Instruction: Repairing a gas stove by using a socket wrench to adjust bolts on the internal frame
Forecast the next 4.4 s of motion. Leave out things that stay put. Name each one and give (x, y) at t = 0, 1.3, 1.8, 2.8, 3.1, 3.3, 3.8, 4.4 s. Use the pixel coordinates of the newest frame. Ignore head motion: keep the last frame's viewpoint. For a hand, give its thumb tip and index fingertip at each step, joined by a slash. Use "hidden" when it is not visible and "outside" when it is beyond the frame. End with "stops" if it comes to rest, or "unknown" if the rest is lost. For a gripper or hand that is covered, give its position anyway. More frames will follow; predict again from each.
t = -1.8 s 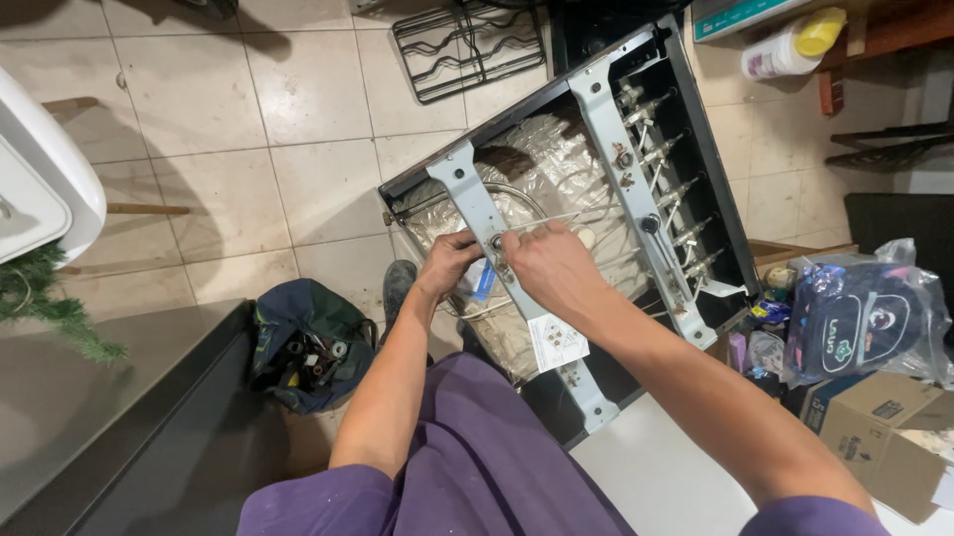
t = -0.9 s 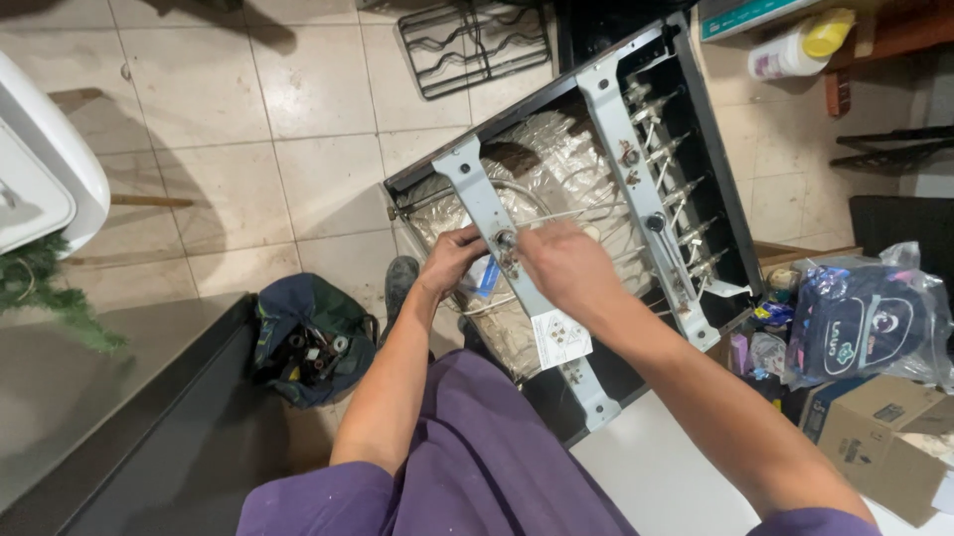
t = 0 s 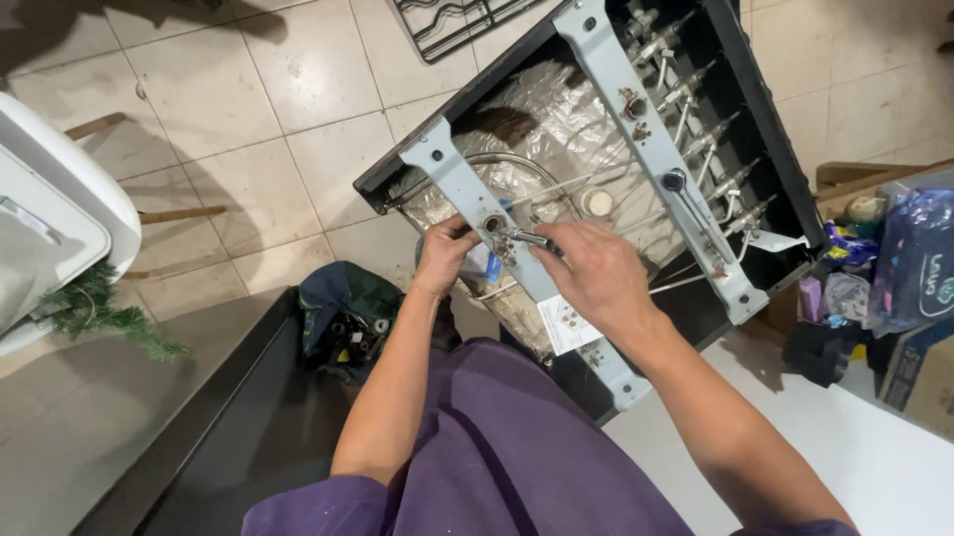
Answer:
silver socket wrench: (698, 217) (698, 217) (698, 217) (698, 217) (698, 217) (688, 202) (614, 315) (638, 374)
red-handled screwdriver: (534, 240) hidden hidden hidden (575, 253) stops
left hand: (490, 233)/(486, 217) (491, 232)/(488, 216) (492, 231)/(489, 215) (489, 231)/(486, 213) (457, 252)/(442, 234) (513, 267)/(488, 228) (596, 293)/(597, 255) (613, 353)/(640, 332)
right hand: (537, 254)/(536, 237) (509, 258)/(518, 256) (511, 254)/(506, 245) (491, 255)/(510, 237) (656, 208)/(683, 180) (674, 209)/(689, 193) (608, 287)/(596, 273) (618, 309)/(600, 337)

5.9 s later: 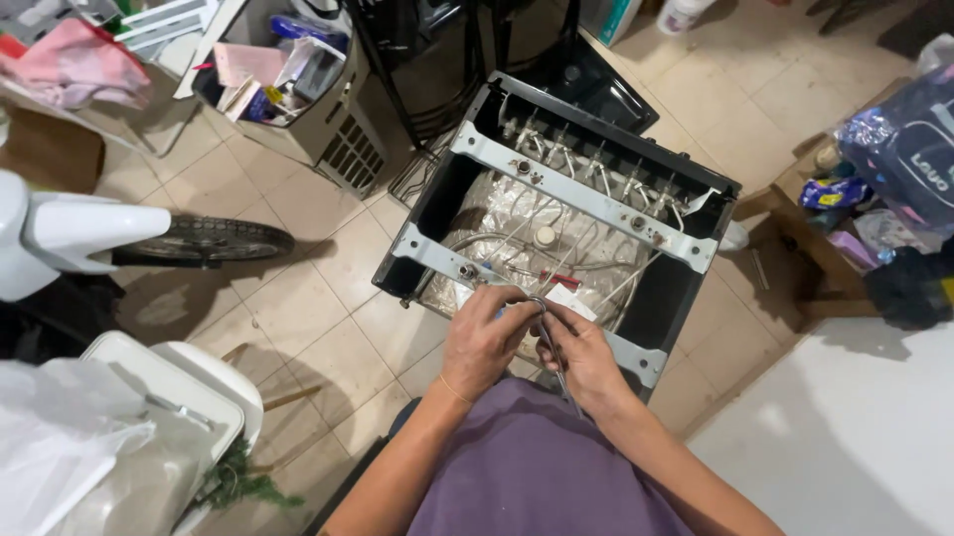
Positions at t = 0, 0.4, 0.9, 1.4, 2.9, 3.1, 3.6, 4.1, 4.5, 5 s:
silver socket wrench: (558, 357) (562, 383) (457, 276) (447, 265) (449, 263) (444, 264) (445, 270) (446, 266) (461, 258) (459, 255)
left hand: (535, 311)/(537, 305) (543, 345)/(538, 318) (455, 292)/(463, 254) (476, 288)/(481, 272) (465, 279)/(472, 267) (465, 279)/(472, 268) (469, 280)/(480, 267) (468, 283)/(475, 269) (469, 265)/(478, 268) (469, 262)/(476, 264)
right hand: (547, 314)/(536, 303) (547, 334)/(538, 325) (483, 296)/(485, 297) (478, 278)/(481, 285) (478, 278)/(479, 283) (475, 278)/(476, 281) (474, 283)/(482, 290) (467, 286)/(473, 290) (474, 280)/(481, 281) (481, 273)/(484, 274)

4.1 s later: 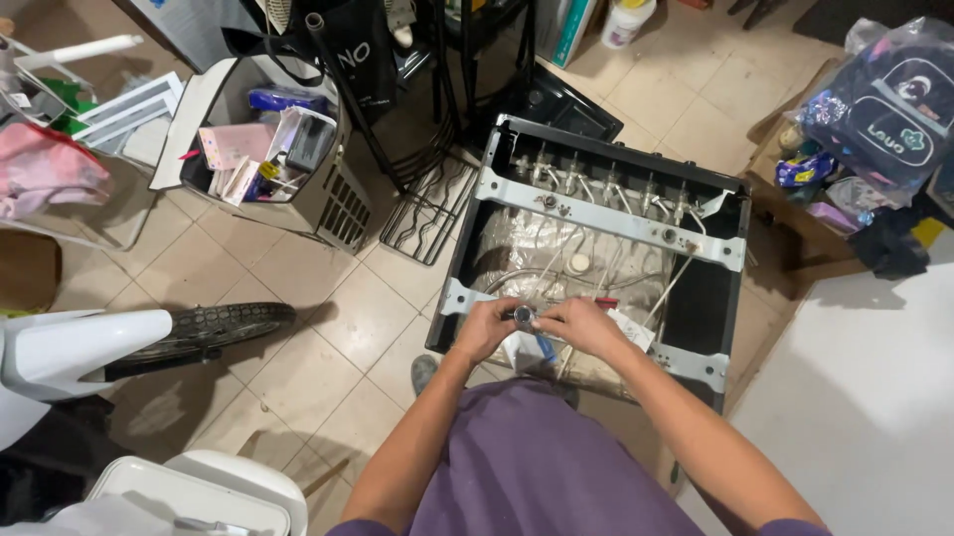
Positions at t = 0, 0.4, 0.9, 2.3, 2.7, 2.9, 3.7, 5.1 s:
silver socket wrench: (540, 317) (548, 305) (546, 304) (550, 299) (549, 302) (547, 305) (543, 313) (544, 319)
left hand: (529, 324)/(532, 308) (530, 306)/(535, 307) (528, 303)/(532, 303) (533, 301)/(534, 302) (534, 299)/(533, 299) (532, 298)/(532, 299) (517, 318)/(522, 302) (520, 320)/(525, 307)
right hand: (535, 329)/(537, 330) (539, 321)/(543, 319) (546, 312)/(544, 312) (542, 307)/(542, 305) (545, 308)/(545, 306) (545, 310)/(546, 310) (542, 317)/(546, 322) (545, 322)/(548, 330)

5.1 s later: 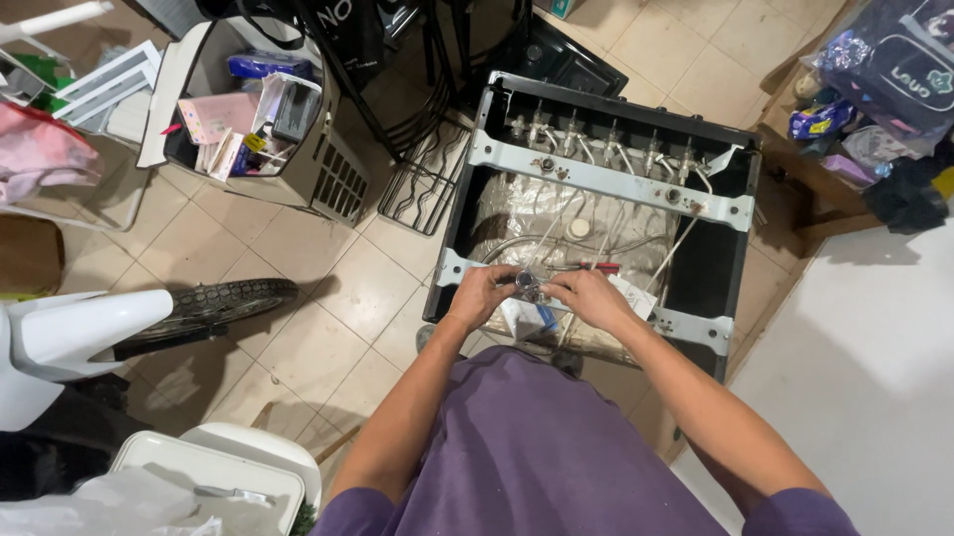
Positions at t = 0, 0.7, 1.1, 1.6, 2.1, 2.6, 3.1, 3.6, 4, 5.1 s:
silver socket wrench: (543, 287) (557, 265) (594, 302) (658, 346) (649, 358) (657, 326) (741, 382) (787, 457) (859, 467) (899, 328)
left hand: (518, 289)/(524, 275) (526, 274)/(531, 262) (584, 320)/(583, 311) (694, 363)/(667, 326) (669, 353)/(665, 342) (656, 335)/(658, 327) (709, 407)/(724, 409) outside/(775, 491) (793, 508)/(774, 462) (833, 360)/(845, 362)
right hand: (543, 290)/(546, 298) (552, 285)/(551, 266) (587, 310)/(583, 286) (661, 334)/(637, 317) (657, 336)/(644, 327) (654, 331)/(638, 312) (742, 343)/(716, 345) (750, 383)/(703, 397) (801, 325)/(714, 343) (782, 200)/(716, 233)

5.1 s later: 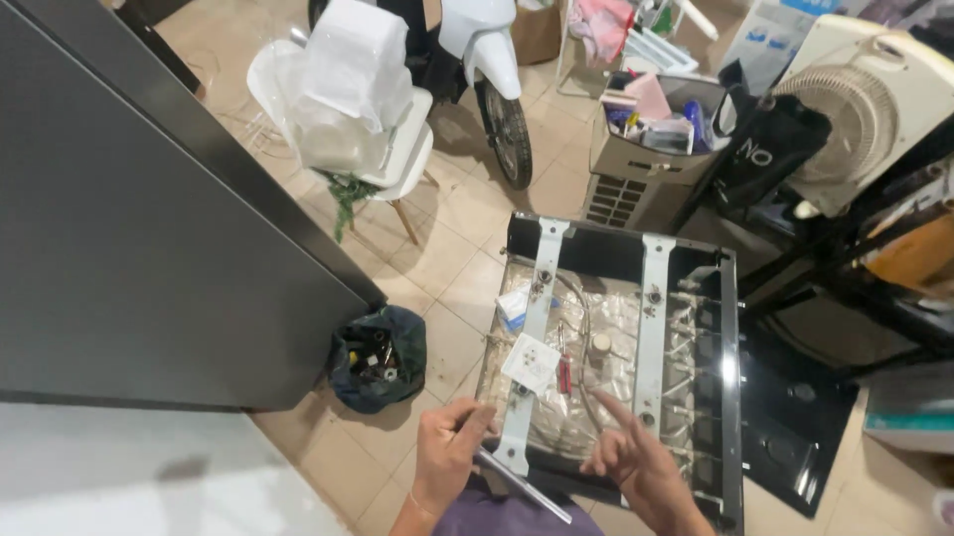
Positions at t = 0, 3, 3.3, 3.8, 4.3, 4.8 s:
silver socket wrench: (520, 484) hidden (385, 479) (524, 447) (526, 423) (520, 443)

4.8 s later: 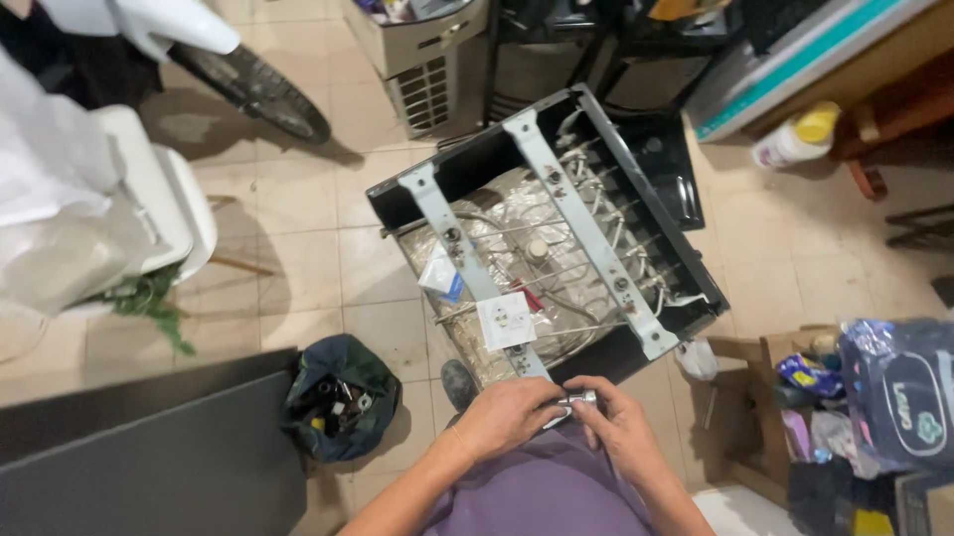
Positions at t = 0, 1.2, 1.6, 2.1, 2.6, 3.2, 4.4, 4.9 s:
silver socket wrench: (572, 402) (717, 350) (731, 354) (770, 309) (780, 263) (711, 252) (600, 188) (573, 212)
left hand: (564, 408)/(562, 400) (732, 366)/(715, 346) (747, 360)/(721, 339) (762, 303)/(734, 280) (776, 263)/(740, 251) (710, 249)/(684, 230) (557, 173)/(563, 158) (559, 178)/(563, 165)
right hand: (573, 403)/(566, 387) (722, 346)/(709, 337) (734, 350)/(727, 341) (758, 297)/(751, 289) (762, 254)/(758, 249) (717, 258)/(706, 265) (613, 199)/(594, 192) (581, 225)/(564, 221)

